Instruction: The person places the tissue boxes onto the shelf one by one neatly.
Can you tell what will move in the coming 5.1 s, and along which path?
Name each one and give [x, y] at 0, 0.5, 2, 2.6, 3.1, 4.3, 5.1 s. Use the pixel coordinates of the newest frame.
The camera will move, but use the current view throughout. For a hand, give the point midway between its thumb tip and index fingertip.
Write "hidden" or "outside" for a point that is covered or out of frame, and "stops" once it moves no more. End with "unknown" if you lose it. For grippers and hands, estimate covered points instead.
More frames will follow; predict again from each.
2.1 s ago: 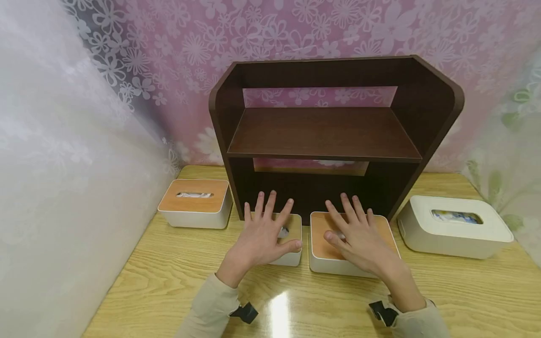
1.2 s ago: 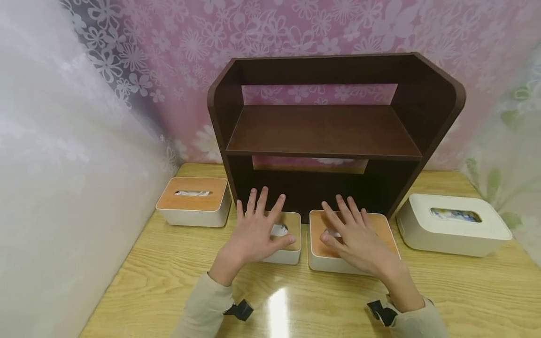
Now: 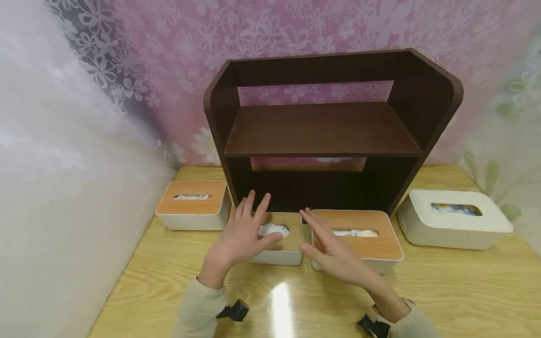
small white tissue box with bamboo lid: [274, 236] [274, 236] [270, 238] [267, 221] [268, 215] [271, 201] [271, 194]
left hand: [282, 213] [276, 216] [257, 231] [255, 216] [254, 211] [257, 198] [258, 192]
right hand: [307, 226] [302, 227] [297, 245] [294, 227] [295, 221] [296, 217] [295, 209]

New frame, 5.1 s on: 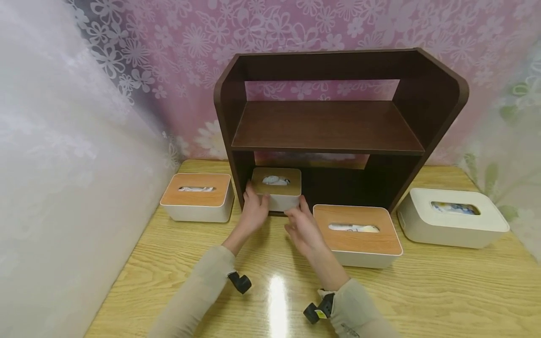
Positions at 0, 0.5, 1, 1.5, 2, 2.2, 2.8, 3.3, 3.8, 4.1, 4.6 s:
left hand: [263, 186] [263, 183] [263, 188] [265, 194] [265, 194] [266, 195] [279, 193] [295, 191] [301, 197] [306, 202] [310, 205]
right hand: [300, 203] [299, 199] [298, 197] [297, 195] [298, 196] [297, 197] [306, 194] [330, 199] [354, 201] [367, 203] [380, 209]

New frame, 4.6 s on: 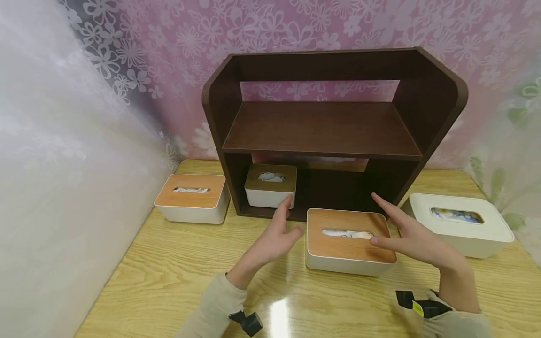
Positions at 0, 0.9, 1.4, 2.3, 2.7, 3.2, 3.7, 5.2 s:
large white tissue box with orange wooden lid: [349, 240] [349, 240] [350, 241] [350, 241] [348, 239] [345, 231] [344, 227] [343, 220]
left hand: [302, 209] [312, 222] [314, 229] [321, 232] [320, 235] [315, 229] [315, 226] [314, 216]
right hand: [375, 215] [386, 226] [389, 229] [385, 238] [385, 238] [385, 231] [384, 228] [380, 219]

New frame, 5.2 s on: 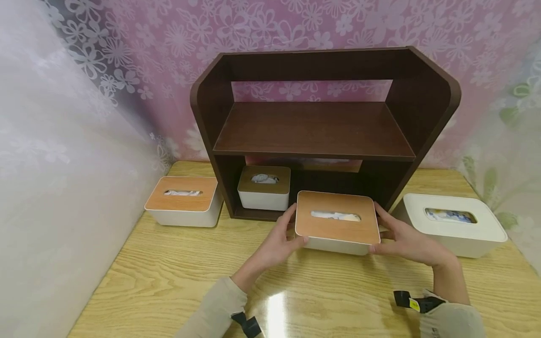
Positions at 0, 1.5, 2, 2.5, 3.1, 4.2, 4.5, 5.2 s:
large white tissue box with orange wooden lid: [336, 222] [336, 211] [335, 206] [334, 202] [334, 199] [334, 195] stops
right hand: [374, 221] [374, 217] [372, 213] [370, 211] [373, 210] [372, 204] stops

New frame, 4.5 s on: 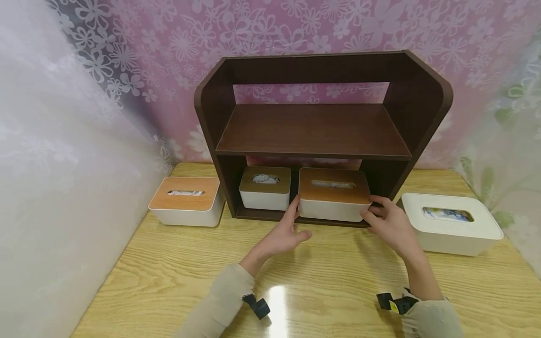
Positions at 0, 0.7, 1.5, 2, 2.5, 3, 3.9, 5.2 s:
left hand: [310, 210] [310, 209] [310, 210] [311, 212] [307, 215] [302, 214] [298, 213] [275, 213]
right hand: [369, 202] [370, 202] [369, 203] [365, 206] [358, 209] [356, 210] [349, 217] [318, 223]

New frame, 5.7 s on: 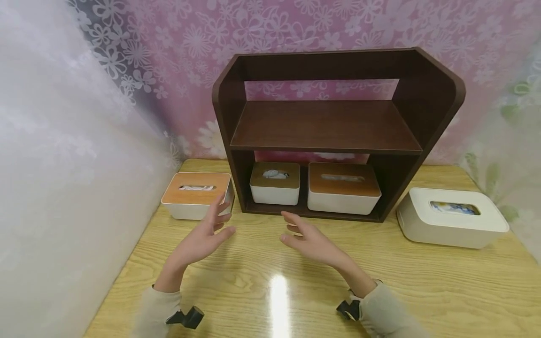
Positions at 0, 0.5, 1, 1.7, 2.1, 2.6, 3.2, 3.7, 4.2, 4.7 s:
medium white tissue box with orange wooden lid: [198, 194] [198, 194] [198, 194] [197, 195] [197, 197] [194, 200] [186, 198] [181, 198] [180, 196] [188, 195]
left hand: [236, 208] [180, 193] [173, 191] [180, 190] [179, 192] [174, 195] [164, 196] [152, 196] [150, 196] [156, 196]
right hand: [287, 222] [247, 222] [229, 218] [225, 209] [226, 211] [225, 213] [220, 215] [217, 218] [220, 219] [231, 219]

